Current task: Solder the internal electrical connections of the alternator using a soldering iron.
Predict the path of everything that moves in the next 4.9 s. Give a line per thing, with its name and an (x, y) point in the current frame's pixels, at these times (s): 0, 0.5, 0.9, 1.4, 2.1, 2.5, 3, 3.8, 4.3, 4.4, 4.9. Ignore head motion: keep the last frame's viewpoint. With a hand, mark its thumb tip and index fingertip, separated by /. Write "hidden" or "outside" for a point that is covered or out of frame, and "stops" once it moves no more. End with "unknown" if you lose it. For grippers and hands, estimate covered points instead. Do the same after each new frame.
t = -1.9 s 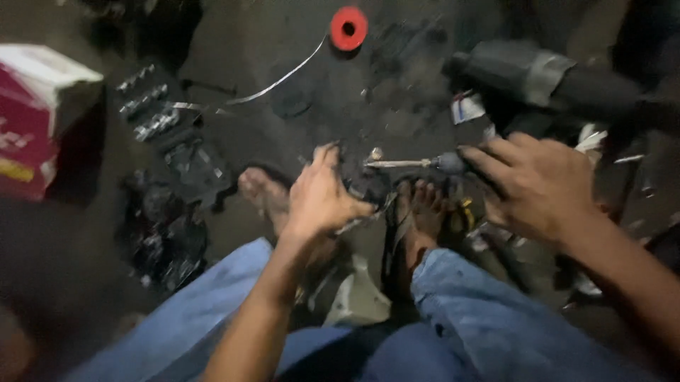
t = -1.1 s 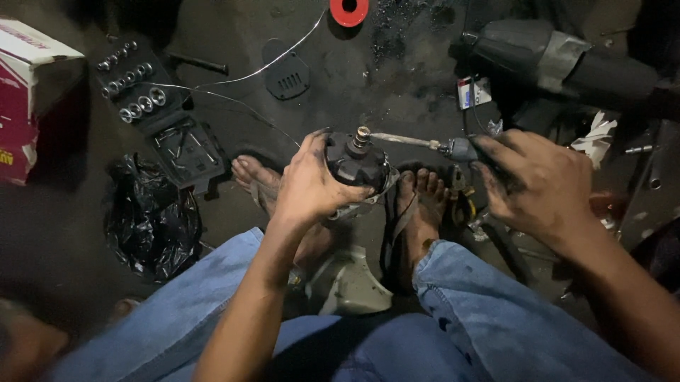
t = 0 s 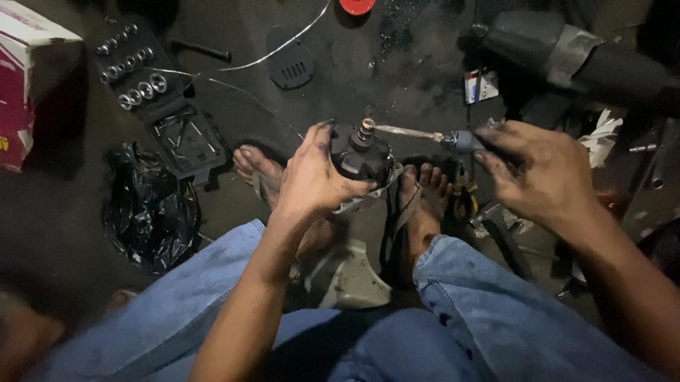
soldering iron: (459, 140) (460, 133) (459, 112) (448, 90) (454, 133) (483, 144) (468, 156) (462, 157) stops
silver solder wire: (244, 92) (244, 92) (244, 92) (244, 92) (244, 92) (244, 92) (244, 97) (217, 84) (243, 68) (240, 74) (247, 86)
left hand: (373, 183)/(339, 128) (374, 186)/(337, 126) (372, 190)/(334, 129) (371, 193)/(333, 131) (292, 191)/(299, 159) (310, 215)/(319, 185) (311, 204)/(313, 190) (327, 178)/(332, 138) (308, 198)/(311, 198) (320, 170)/(318, 164) (323, 146)/(330, 154)
right hand: (491, 159)/(479, 133) (497, 148)/(482, 122) (501, 125)/(479, 95) (519, 108)/(464, 56) (491, 159)/(475, 115) (510, 161)/(504, 135) (496, 176)/(487, 146) (494, 181)/(480, 142) (496, 183)/(482, 142) (492, 182)/(480, 139) (493, 192)/(481, 143)

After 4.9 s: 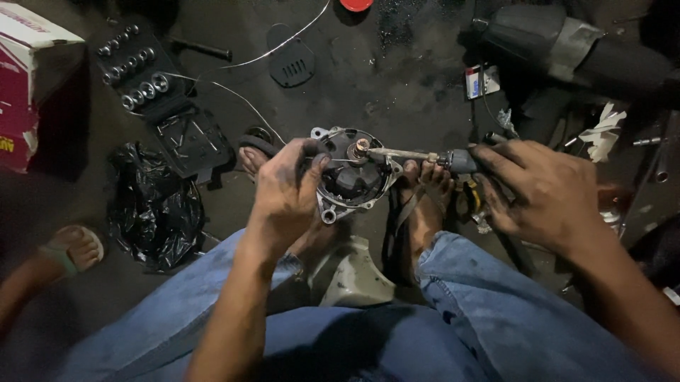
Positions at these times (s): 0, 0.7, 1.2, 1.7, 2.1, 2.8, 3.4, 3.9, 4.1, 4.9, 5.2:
silver solder wire: (242, 99) (246, 99) (243, 97) (247, 93) (248, 86) (242, 87) (240, 91) (252, 92) stops
left hand: (319, 155)/(327, 162) (335, 160)/(336, 155) (336, 158)/(336, 149) (331, 156)/(327, 151) (326, 153)/(325, 153) (332, 156)/(328, 154) (332, 155)/(330, 152) (273, 208)/(254, 151) (349, 219)/(316, 166) (387, 186)/(316, 152) (397, 187)/(318, 152)
right hand: (491, 196)/(478, 147) (481, 180)/(474, 145) (481, 176)/(472, 145) (486, 176)/(475, 144) (485, 170)/(476, 146) (487, 176)/(477, 142) (483, 175)/(474, 145) (485, 183)/(476, 148) (486, 185)/(475, 147) (490, 178)/(483, 151) (494, 182)/(482, 149)

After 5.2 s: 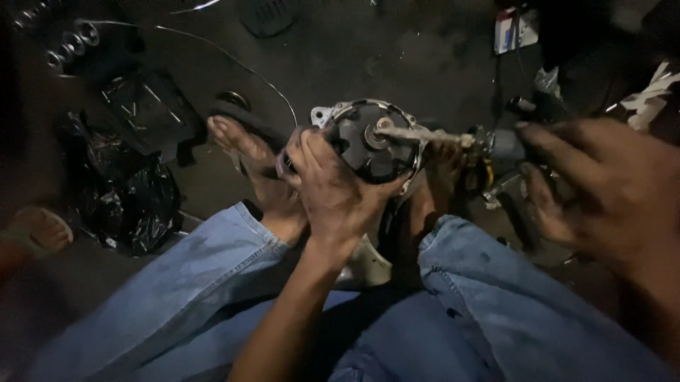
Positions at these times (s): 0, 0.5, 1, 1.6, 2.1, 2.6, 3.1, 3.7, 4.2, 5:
soldering iron: (501, 145) (512, 146) (514, 143) (516, 141) (524, 139) (533, 124) (519, 127) (511, 127) (496, 135) (476, 135)
open alternator with rotor: (372, 145) (371, 144) (368, 144) (370, 143) (354, 147) (352, 147) (351, 145) (346, 134) (354, 139) (348, 142)
left hand: (411, 173)/(315, 130) (401, 180)/(310, 132) (404, 177)/(307, 131) (404, 178)/(309, 131) (376, 180)/(318, 121) (366, 212)/(325, 117) (383, 181)/(320, 124) (362, 178)/(327, 93) (380, 167)/(309, 102) (377, 174)/(309, 112)
right hand: (532, 172)/(522, 130) (540, 174)/(537, 133) (545, 175)/(538, 131) (544, 166)/(546, 131) (548, 169)/(545, 127) (557, 147)/(565, 116) (542, 145)/(544, 119) (533, 147)/(536, 118) (521, 159)/(524, 122) (504, 161)/(504, 127)

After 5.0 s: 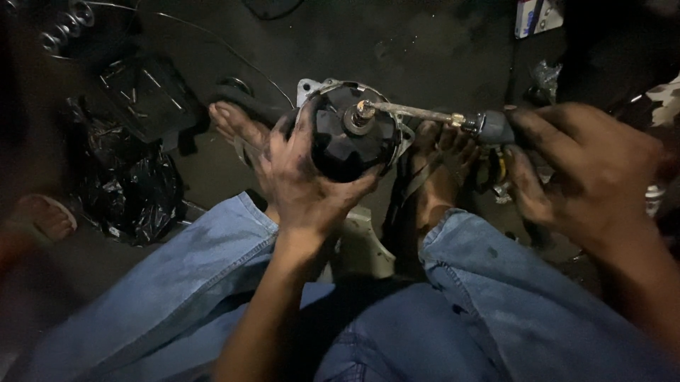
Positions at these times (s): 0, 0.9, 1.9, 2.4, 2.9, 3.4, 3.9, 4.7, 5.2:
open alternator with rotor: (352, 132) (351, 133) (351, 132) (354, 134) (357, 131) (354, 133) (355, 134) (353, 141) (353, 157)
left hand: (381, 165)/(312, 99) (377, 168)/(310, 101) (376, 170)/(310, 103) (382, 170)/(313, 103) (376, 173)/(315, 101) (381, 170)/(314, 104) (386, 174)/(312, 102) (346, 187)/(329, 162) (346, 209)/(341, 196)
right hand: (515, 154)/(517, 118) (518, 151)/(520, 110) (517, 150)/(523, 112) (503, 147)/(505, 118) (500, 155)/(504, 135) (516, 152)/(517, 117) (510, 151)/(510, 116) (507, 156)/(506, 121) (513, 151)/(515, 122)

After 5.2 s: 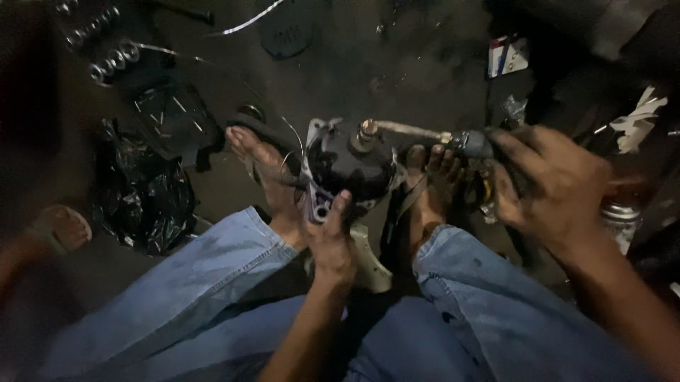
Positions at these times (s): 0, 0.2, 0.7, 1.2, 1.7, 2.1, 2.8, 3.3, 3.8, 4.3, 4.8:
soldering iron: (469, 143) (471, 154) (494, 116) (575, 92) (524, 120) (514, 128) (509, 128) (536, 128) (552, 120) (555, 117) (545, 117)
open alternator with rotor: (352, 168) (349, 182) (343, 165) (375, 127) (363, 153) (368, 154) (367, 155) (359, 121) (373, 116) (357, 110) (330, 73)
left hand: (345, 217)/(340, 203) (344, 232)/(337, 216) (345, 189)/(311, 175) (382, 148)/(338, 138) (353, 181)/(317, 153) (354, 187)/(302, 149) (353, 186)/(306, 143) (338, 151)/(311, 123) (403, 169)/(365, 98) (371, 161)/(354, 66) (380, 106)/(283, 51)
right hand: (495, 160)/(495, 134) (495, 166)/(490, 143) (525, 144)/(525, 105) (591, 115)/(606, 96) (543, 142)/(553, 117) (541, 152)/(547, 121) (534, 147)/(538, 122) (558, 150)/(568, 125) (568, 142)/(580, 123) (571, 140)/(577, 122) (563, 140)/(568, 118)

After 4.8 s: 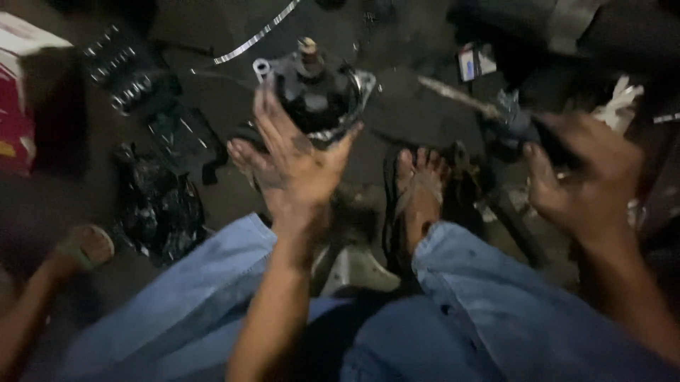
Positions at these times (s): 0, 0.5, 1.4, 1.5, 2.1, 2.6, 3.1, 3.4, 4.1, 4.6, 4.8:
soldering iron: (514, 122) (521, 112) (495, 135) (490, 142) (482, 151) (478, 150) (480, 141) (487, 114) (502, 91) (481, 103) (479, 103)
open alternator with rotor: (314, 95) (313, 88) (361, 145) (362, 143) (361, 139) stops
left hand: (363, 122)/(271, 80) (355, 98)/(261, 60) (377, 180)/(351, 93) (383, 180)/(345, 100) (382, 169)/(351, 101) (380, 172)/(348, 102) stops
right hand: (533, 142)/(535, 122) (539, 134)/(542, 113) (516, 155)/(519, 129) (513, 165)/(514, 133) (490, 177)/(506, 145) (481, 181)/(505, 145) (505, 164)/(508, 136) (521, 143)/(508, 91) (410, 177)/(433, 142) (503, 117)/(498, 88) (503, 115)/(498, 89)

